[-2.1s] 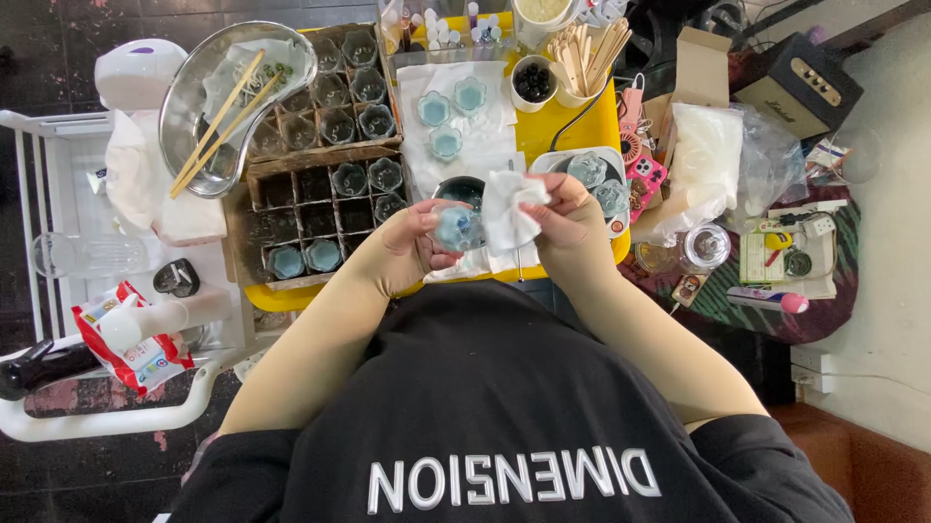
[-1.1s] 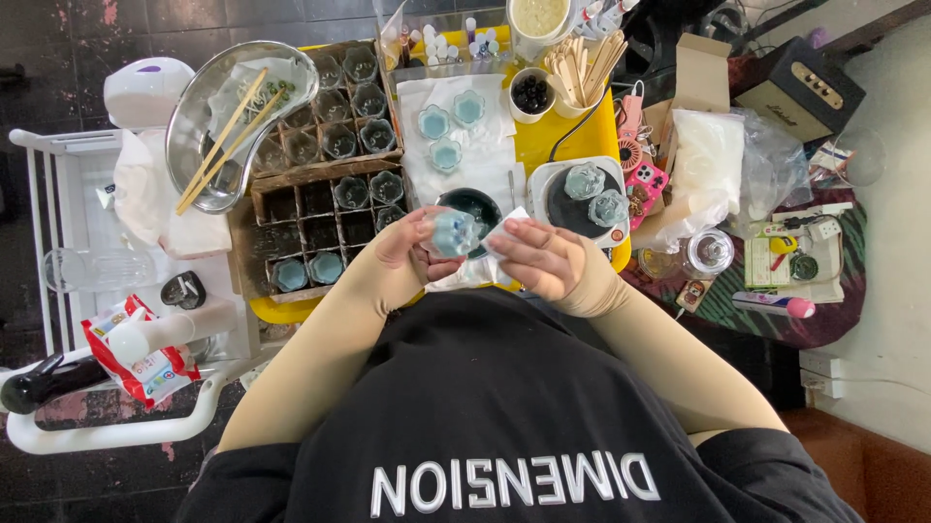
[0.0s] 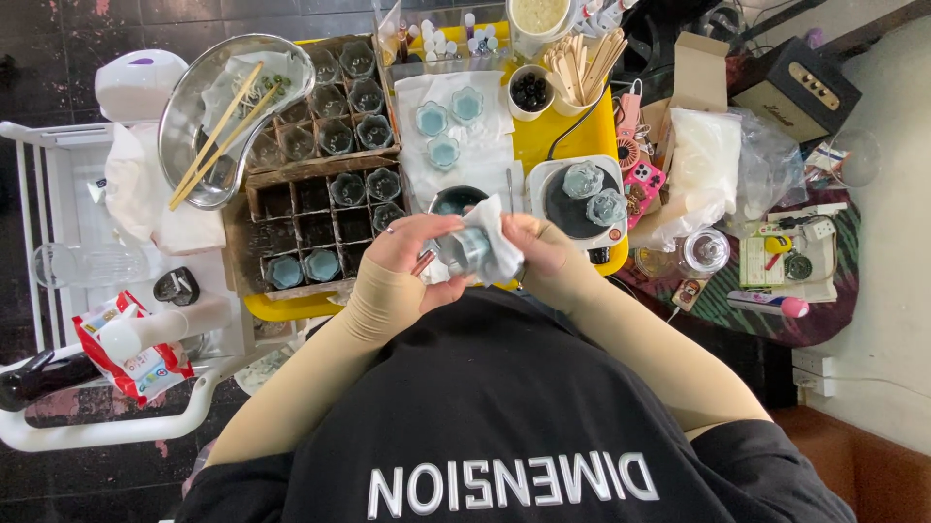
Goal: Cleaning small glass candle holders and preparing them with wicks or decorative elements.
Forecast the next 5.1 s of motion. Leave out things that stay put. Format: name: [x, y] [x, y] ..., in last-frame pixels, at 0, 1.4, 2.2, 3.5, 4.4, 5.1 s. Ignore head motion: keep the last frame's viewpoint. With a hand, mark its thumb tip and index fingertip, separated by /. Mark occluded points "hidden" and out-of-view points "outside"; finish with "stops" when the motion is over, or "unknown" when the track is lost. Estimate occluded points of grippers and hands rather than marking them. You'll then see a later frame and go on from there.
glass holder with blue wax: [463, 250] hidden [478, 144] stops
glass holder with blue wax: [321, 264] hidden [312, 265] [307, 251] [449, 237] [463, 233]
white wiping tissue: [495, 240] [564, 274] [481, 251] [499, 245] [471, 234] [501, 199]
left hand: [465, 279]/[452, 224] [479, 159]/[494, 120] [333, 286]/[297, 270] [296, 251]/[299, 237] [440, 224]/[442, 208] [453, 256]/[450, 216]
right hand: [508, 224]/[479, 233] [562, 275]/[555, 265] [475, 261]/[468, 230] [496, 241]/[485, 226] [489, 259]/[463, 217] [512, 213]/[503, 180]

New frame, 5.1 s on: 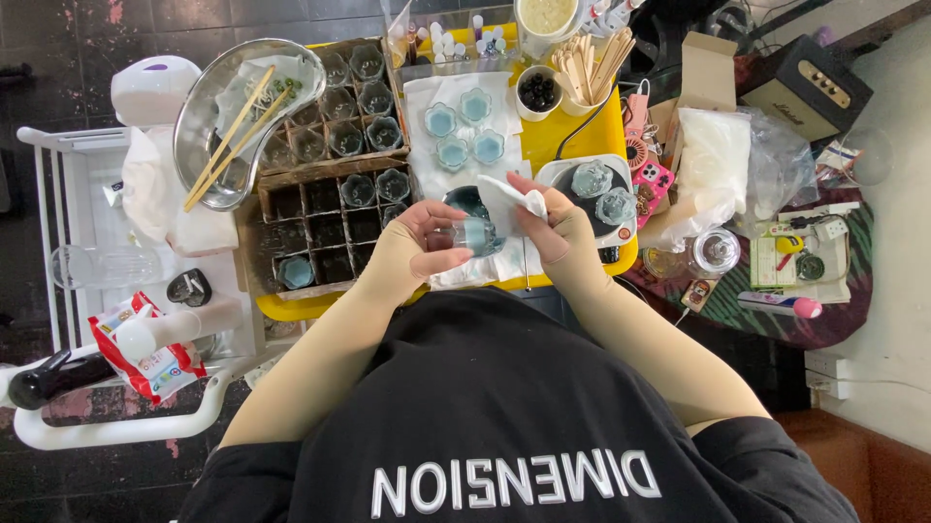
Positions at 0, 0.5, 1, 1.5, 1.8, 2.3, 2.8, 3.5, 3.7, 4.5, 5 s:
glass holder with blue wax: [471, 234] [454, 224] [469, 227] [458, 224] [460, 233] [457, 231] [459, 230] [457, 232] [459, 234] [468, 227] [460, 226]
white wiping tissue: [509, 200] [501, 232] [502, 228] [497, 235] [519, 205] [483, 232] [495, 210] [494, 227] [511, 187] [502, 211] [506, 212]
left hand: [462, 257]/[458, 217] [439, 236]/[437, 206] [471, 257]/[462, 221] [464, 250]/[452, 216] [452, 255]/[448, 217] [437, 224]/[455, 211] [434, 217]/[456, 219] [434, 217]/[459, 224] [434, 218]/[459, 220] [468, 242]/[459, 210] [452, 231]/[451, 206]
right hand: [520, 214]/[511, 181] [523, 251]/[497, 215] [501, 237]/[497, 225] [522, 246]/[500, 227] [528, 215]/[520, 208] [489, 248]/[464, 216] [523, 236]/[485, 223] [519, 242]/[482, 227] [537, 219]/[506, 193] [509, 226]/[497, 194] [530, 243]/[508, 196]

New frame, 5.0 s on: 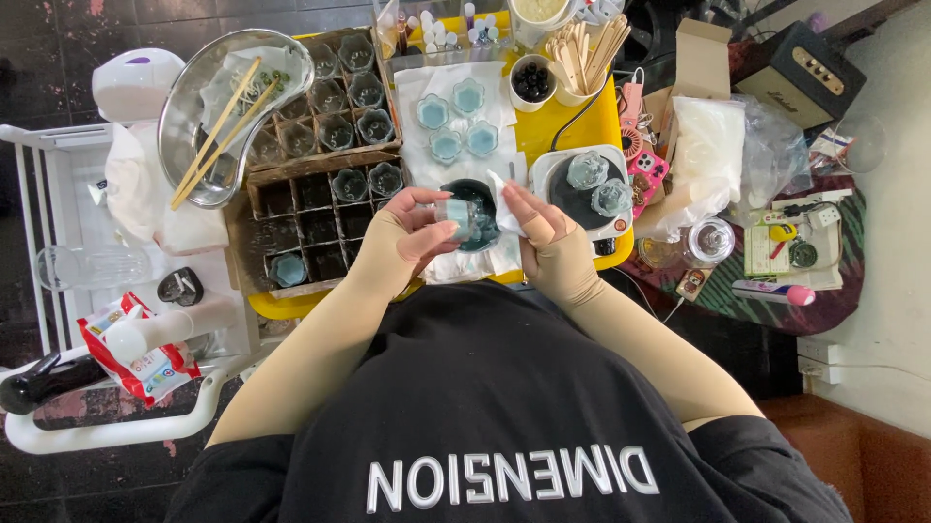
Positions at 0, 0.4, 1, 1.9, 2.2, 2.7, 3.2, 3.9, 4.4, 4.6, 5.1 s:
glass holder with blue wax: [457, 219] [456, 218] [448, 224] [468, 256] [425, 203] [426, 172] [416, 161] stops
glass holder with blue wax: [287, 269] [287, 269] [287, 269] [287, 269] [287, 269] [287, 269] [279, 271] [271, 273] [275, 267] [269, 268] [329, 247]
white wiping tissue: [503, 205] [503, 207] [501, 208] [481, 249] [536, 228] [542, 250] [523, 232] [480, 236] [495, 242] [501, 239] [499, 231]
left hand: [448, 225]/[448, 199] [451, 234]/[445, 202] [432, 221]/[442, 201] [456, 236]/[465, 235] [445, 228]/[437, 188] [428, 196]/[421, 149] [355, 215]/[322, 176] [299, 284]/[256, 266] [302, 278]/[254, 264] [298, 286]/[247, 268] [319, 244]/[338, 222]
right hand: [528, 236]/[506, 189] [530, 233]/[502, 201] [525, 227]/[500, 190] [493, 255]/[477, 238] [543, 230]/[531, 207] [562, 263]/[551, 229] [539, 248]/[530, 209] [493, 247]/[483, 235] [515, 236]/[503, 223] [518, 242]/[508, 227] [507, 247]/[497, 212]

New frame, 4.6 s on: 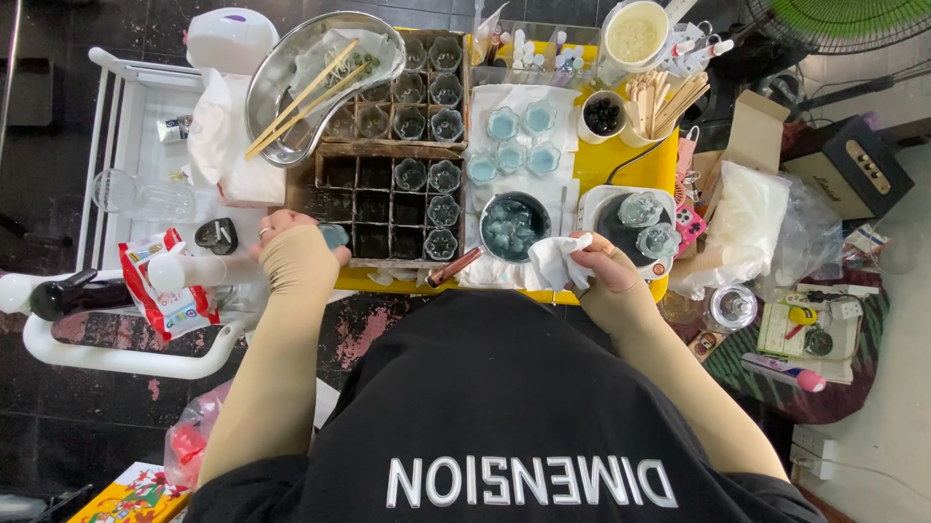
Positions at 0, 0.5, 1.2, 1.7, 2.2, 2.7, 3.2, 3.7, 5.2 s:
glass holder with blue wax: [332, 237] [412, 228] [527, 234] [526, 232] [521, 227] [514, 231] [509, 230] [522, 241] [526, 268]
white wiping tissue: [559, 260] [564, 252] [543, 241] [554, 216] [558, 213] [554, 219] [569, 223] [571, 238] [539, 247]
left hand: [346, 261]/[304, 233] [391, 225]/[412, 208] [512, 225]/[516, 218] [500, 220]/[522, 216] [494, 211]/[507, 215] [495, 218]/[500, 225] [485, 216]/[496, 223] [498, 232]/[508, 228] [520, 244]/[536, 245]
right hand: [575, 267]/[569, 251] [570, 268]/[565, 233] [563, 268]/[549, 212] [560, 237]/[552, 215] [577, 247]/[569, 201] [569, 248]/[558, 215] [590, 226]/[575, 212] [586, 235]/[575, 210] [549, 281]/[532, 249]

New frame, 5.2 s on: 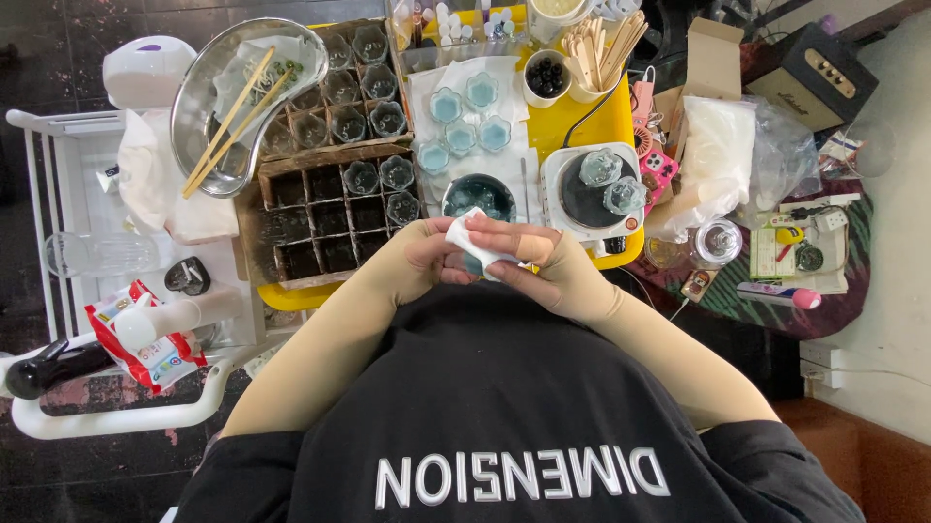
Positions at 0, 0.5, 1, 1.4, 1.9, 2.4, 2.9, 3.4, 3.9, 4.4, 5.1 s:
glass holder with blue wax: [474, 259] [480, 242] [467, 222] [522, 177] [526, 174] stops
white wiping tissue: [476, 238] [502, 225] [517, 257] [601, 258] [629, 276] [580, 267] [544, 270] [494, 253] [556, 133] stops
left hand: [464, 235]/[483, 232] [468, 258]/[461, 201] [463, 250]/[464, 213] [525, 198]/[532, 151] [515, 178]/[528, 151] [524, 198]/[513, 170] [465, 253]/[461, 226] [484, 247]/[486, 245] [548, 124]/[544, 109] [534, 137]/[517, 101] [535, 157]/[543, 159]
right hand: [494, 270]/[469, 243] [511, 221]/[503, 219] [530, 243]/[511, 246] [624, 245]/[599, 235] [656, 268]/[634, 255] [584, 281]/[582, 245] [551, 267]/[542, 249] [534, 267]/[530, 245] [633, 289]/[624, 271] [649, 282]/[640, 267] [654, 281]/[644, 269]

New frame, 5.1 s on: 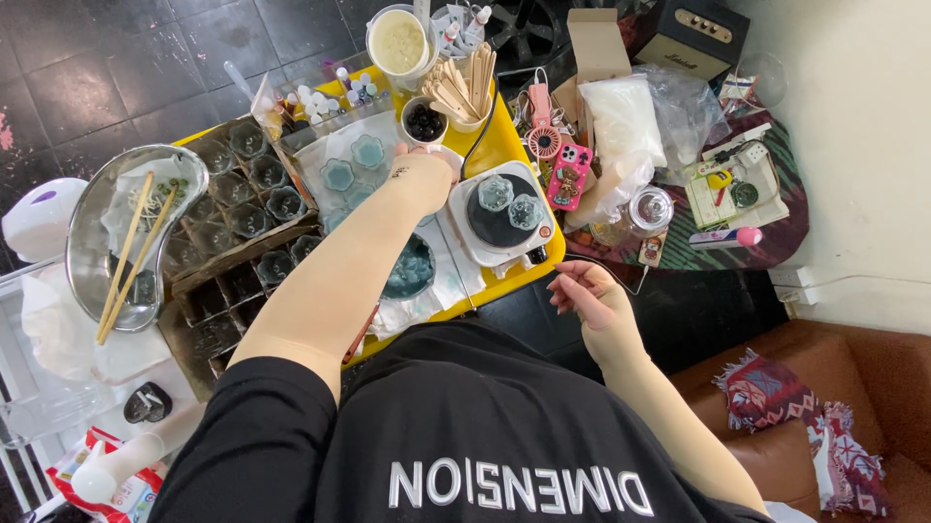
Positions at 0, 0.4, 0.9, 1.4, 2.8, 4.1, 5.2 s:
glass holder with blue wax: [419, 209] [419, 209] [419, 209] [419, 209] hidden [379, 221] [374, 227]
thin metal stirrer: [455, 266] [455, 266] [444, 248] [539, 306] [609, 140] hidden hidden
clear faceted glass holder: [495, 193] [495, 193] [495, 193] [495, 193] [494, 194] [442, 277] [443, 280]
clear faceted glass holder: [525, 211] [525, 211] [525, 211] [525, 211] [525, 211] [525, 211] [503, 214]
left hand: [437, 184]/[449, 182] [416, 198]/[435, 179] [352, 313]/[361, 292] [398, 267]/[395, 248] [416, 218]/[411, 198] [385, 244]/[359, 215] [381, 249]/[352, 224]
right hand: [567, 279]/[558, 268] [511, 307]/[517, 303] [466, 290]/[465, 280] [563, 320]/[551, 306] [484, 225]/[505, 180] [452, 300]/[452, 268] [505, 238]/[518, 195]

